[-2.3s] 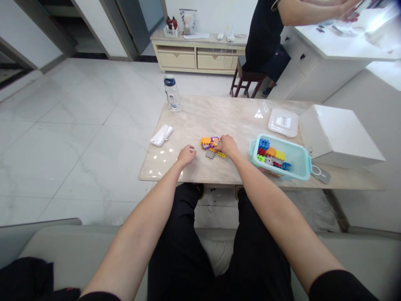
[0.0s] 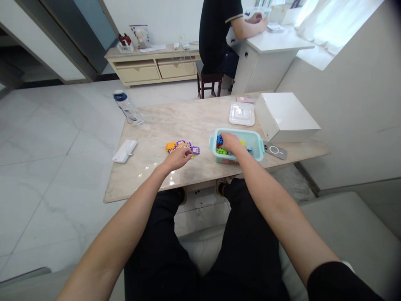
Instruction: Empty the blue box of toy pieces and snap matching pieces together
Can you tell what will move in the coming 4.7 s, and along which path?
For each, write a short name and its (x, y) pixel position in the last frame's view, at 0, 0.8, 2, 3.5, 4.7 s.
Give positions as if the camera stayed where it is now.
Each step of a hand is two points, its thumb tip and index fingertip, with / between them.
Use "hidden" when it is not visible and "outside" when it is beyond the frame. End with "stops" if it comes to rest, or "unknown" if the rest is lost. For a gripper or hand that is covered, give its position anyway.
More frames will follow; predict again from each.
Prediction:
blue and red toy pieces: (219, 141) (209, 131) (167, 143) (172, 144) (160, 152)
left hand: (192, 155)/(192, 158) (190, 136)/(194, 143) (173, 141)/(172, 143) (176, 149)/(171, 150) (173, 159)/(170, 153)
right hand: (221, 146)/(221, 140) (202, 137)/(206, 135) (173, 151)/(174, 144) (186, 147)/(189, 141) (178, 150)/(176, 142)

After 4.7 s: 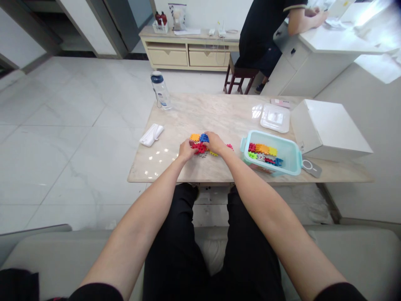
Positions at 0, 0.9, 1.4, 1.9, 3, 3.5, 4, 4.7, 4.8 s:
left hand: (197, 151)/(195, 144) (201, 137)/(203, 137) (225, 141)/(227, 139) (231, 143)/(234, 138) (214, 138)/(215, 137) (214, 139)/(214, 137) stops
right hand: (204, 143)/(203, 134) (212, 137)/(209, 129) (260, 137)/(254, 131) (249, 155)/(247, 151) (252, 160)/(243, 149) stops

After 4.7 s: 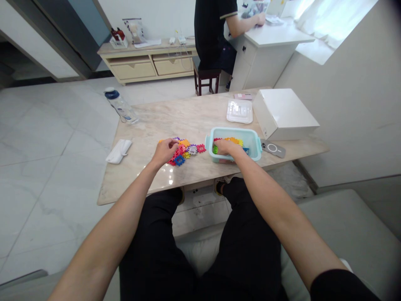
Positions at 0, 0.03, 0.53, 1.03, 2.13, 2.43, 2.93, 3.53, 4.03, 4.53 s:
lime green toy pieces: (216, 149) (216, 150) (215, 150) (214, 155) (166, 144) (156, 143) (172, 143) (166, 142) (163, 145) (159, 150)
left hand: (177, 146)/(179, 145) (177, 146)/(179, 145) (178, 146)/(179, 146) (178, 147)/(179, 148) (166, 133)/(174, 137) (153, 135)/(164, 137) (167, 134)/(173, 140) (166, 138)/(164, 141) (154, 143)/(151, 147) (152, 145)/(147, 151)

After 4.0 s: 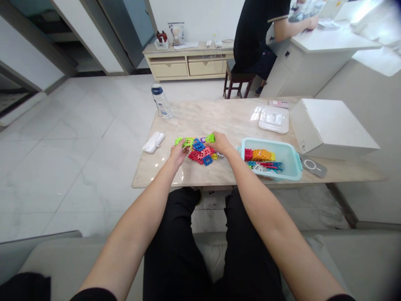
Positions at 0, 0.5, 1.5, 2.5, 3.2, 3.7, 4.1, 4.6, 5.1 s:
lime green toy pieces: (196, 141) (187, 145) (197, 147) (210, 147) (214, 146) (216, 147) (224, 149) stops
left hand: (188, 138)/(185, 141) (186, 139)/(181, 144) (194, 147)/(189, 146) (201, 145)/(197, 144) (206, 145)/(200, 144) (198, 143)/(194, 141) (203, 145)/(198, 143) (198, 144)/(196, 143) (207, 148)/(205, 143)
right hand: (207, 144)/(211, 139) (207, 150)/(206, 144) (213, 151)/(211, 143) (222, 144)/(220, 138) (234, 141)/(228, 138) (243, 138)/(237, 136) (252, 138)/(245, 135) (260, 136)/(254, 135) (266, 137)/(259, 135)

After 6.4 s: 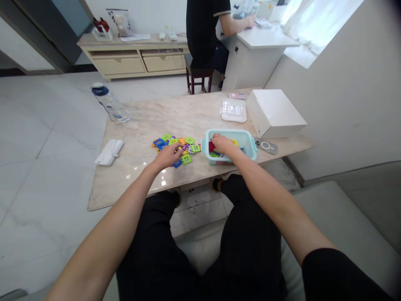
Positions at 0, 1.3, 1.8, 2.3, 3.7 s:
red toy pieces: (212, 145) (214, 149) (213, 148) (215, 145) (165, 136)
left hand: (182, 151)/(185, 149) (184, 155)/(183, 151) (183, 155)/(184, 153) (180, 156)/(182, 154) (161, 129)/(165, 138)
right hand: (216, 148)/(213, 145) (217, 152)/(214, 148) (216, 152)/(215, 146) (217, 151)/(217, 144) (166, 142)/(160, 131)

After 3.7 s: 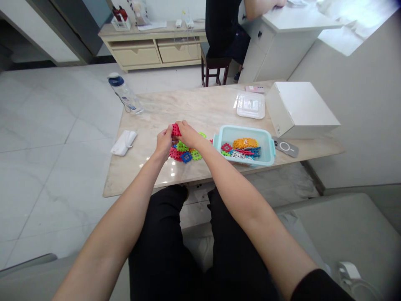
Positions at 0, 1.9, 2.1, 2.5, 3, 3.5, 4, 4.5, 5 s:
orange toy pieces: (245, 144) (245, 144) (245, 144) (243, 148) (242, 146) (241, 145) (231, 148) stops
right hand: (177, 137)/(171, 125) (228, 139)/(225, 135) (240, 146)/(240, 139) (236, 152)/(242, 142) (237, 148)/(239, 142) (235, 150)/(239, 141) (228, 150)/(230, 143) (228, 149)/(225, 142) (228, 143)/(228, 143)

